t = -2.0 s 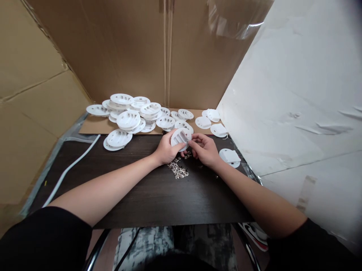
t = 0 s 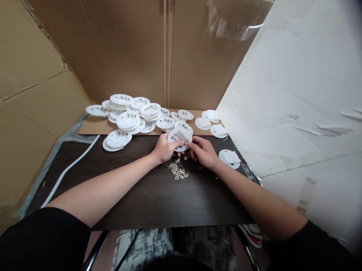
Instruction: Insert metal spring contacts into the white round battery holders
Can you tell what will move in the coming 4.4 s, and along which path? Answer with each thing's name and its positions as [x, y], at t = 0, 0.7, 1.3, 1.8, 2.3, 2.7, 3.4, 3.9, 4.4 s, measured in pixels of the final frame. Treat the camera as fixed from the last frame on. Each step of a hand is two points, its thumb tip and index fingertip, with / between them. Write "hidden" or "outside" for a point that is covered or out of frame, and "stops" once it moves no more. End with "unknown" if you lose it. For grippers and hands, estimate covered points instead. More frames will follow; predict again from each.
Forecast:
left hand: [188, 142]/[184, 140] [187, 141]/[183, 140] [184, 143]/[180, 145] [184, 143]/[180, 146] [186, 143]/[184, 144] [186, 140]/[184, 140] [184, 135]/[179, 141] [179, 130]/[177, 139] [178, 130]/[178, 139]
right hand: [187, 142]/[186, 145] [186, 143]/[187, 146] [186, 145]/[188, 147] [186, 144]/[187, 147] [187, 143]/[190, 148] [186, 144]/[187, 144] [191, 156]/[191, 155] [181, 161]/[177, 156] [178, 163]/[173, 161]

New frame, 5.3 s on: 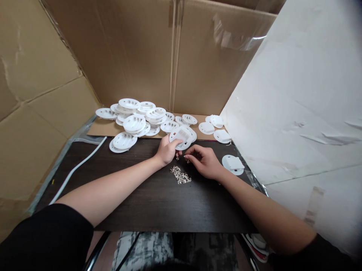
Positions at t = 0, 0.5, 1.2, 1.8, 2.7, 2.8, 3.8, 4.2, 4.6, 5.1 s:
white round battery holder: [181, 139] [184, 143] [188, 148] [189, 150] [185, 149] stops
small metal spring contact: [185, 157] [192, 143] [195, 141] [194, 143] hidden hidden hidden hidden hidden hidden
left hand: [184, 140]/[181, 141] [188, 147]/[186, 143] [194, 153]/[190, 147] [195, 154]/[192, 148] [192, 144]/[190, 146] [191, 144]/[190, 146] [191, 145]/[187, 147] stops
right hand: [186, 156]/[187, 157] [193, 145]/[193, 144] [197, 142]/[197, 144] [195, 144]/[197, 147] [193, 145]/[194, 146] [193, 145]/[193, 145] [192, 146]/[191, 149] [192, 146]/[192, 148] [191, 145]/[193, 148] [190, 147]/[192, 151]

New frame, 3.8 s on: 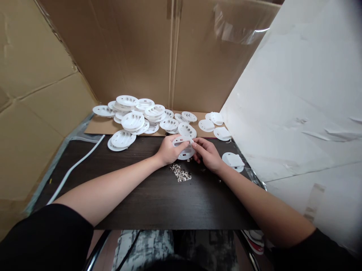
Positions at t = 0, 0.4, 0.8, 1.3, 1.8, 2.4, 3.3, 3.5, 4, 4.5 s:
white round battery holder: [184, 148] [184, 147] [184, 148] [183, 147] [183, 147] [183, 147] [183, 146] [183, 146] [184, 143] [182, 136]
left hand: [191, 142]/[187, 145] [191, 143]/[187, 146] [191, 142]/[188, 145] [189, 142]/[187, 145] [188, 141]/[186, 144] [189, 141]/[186, 145] [188, 143]/[186, 144] [187, 145]/[186, 144] [187, 139]/[184, 137] [186, 134]/[182, 137]
right hand: [192, 143]/[190, 146] [192, 143]/[191, 146] [191, 143]/[192, 146] [190, 145]/[192, 149] [190, 147]/[192, 147] [190, 146]/[189, 145] [190, 145]/[192, 144] [191, 144]/[193, 141] [190, 147]/[191, 142] [190, 152]/[191, 145]

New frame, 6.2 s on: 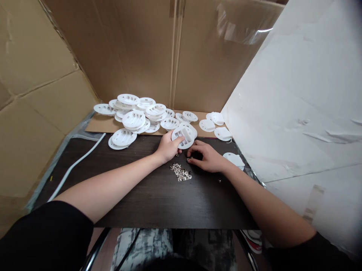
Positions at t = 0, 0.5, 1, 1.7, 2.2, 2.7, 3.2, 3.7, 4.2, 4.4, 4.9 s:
white round battery holder: [183, 138] [183, 137] [183, 138] [179, 135] [181, 136] [181, 137] [186, 141] [189, 147] stops
small metal spring contact: hidden hidden hidden hidden [180, 158] [188, 150] [201, 136] [199, 137] [196, 138] [195, 138] hidden
left hand: [186, 137]/[184, 136] [186, 137]/[184, 135] [186, 137]/[184, 136] [181, 132]/[179, 132] [183, 134]/[181, 133] [184, 137]/[181, 135] [189, 141]/[186, 129] [193, 146]/[190, 137] [195, 147]/[190, 142] stops
right hand: [190, 161]/[189, 158] [189, 160]/[190, 161] [189, 159]/[189, 159] [183, 161]/[175, 155] [182, 160]/[180, 160] [189, 152]/[189, 155] [202, 135]/[202, 139] [201, 135]/[200, 133] [197, 138]/[198, 140] [196, 140]/[196, 141] [195, 142]/[194, 142]

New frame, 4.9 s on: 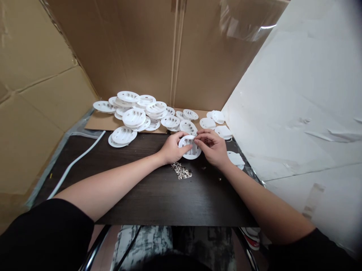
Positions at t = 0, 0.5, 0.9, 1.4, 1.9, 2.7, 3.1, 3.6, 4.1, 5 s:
left hand: [196, 147]/[191, 140] [196, 147]/[191, 141] [194, 141]/[192, 138] [195, 144]/[191, 141] [193, 145]/[189, 143] [193, 145]/[188, 144] [193, 146]/[187, 145] [192, 146]/[186, 146] [192, 146]/[187, 145] [190, 140]/[189, 144]
right hand: [195, 141]/[195, 140] [196, 138]/[197, 137] [193, 143]/[195, 139] [193, 144]/[193, 144] [192, 146]/[192, 146] [194, 146]/[192, 145] [192, 141]/[192, 147] [191, 141]/[190, 147] [192, 143]/[192, 148] [192, 142]/[195, 148]

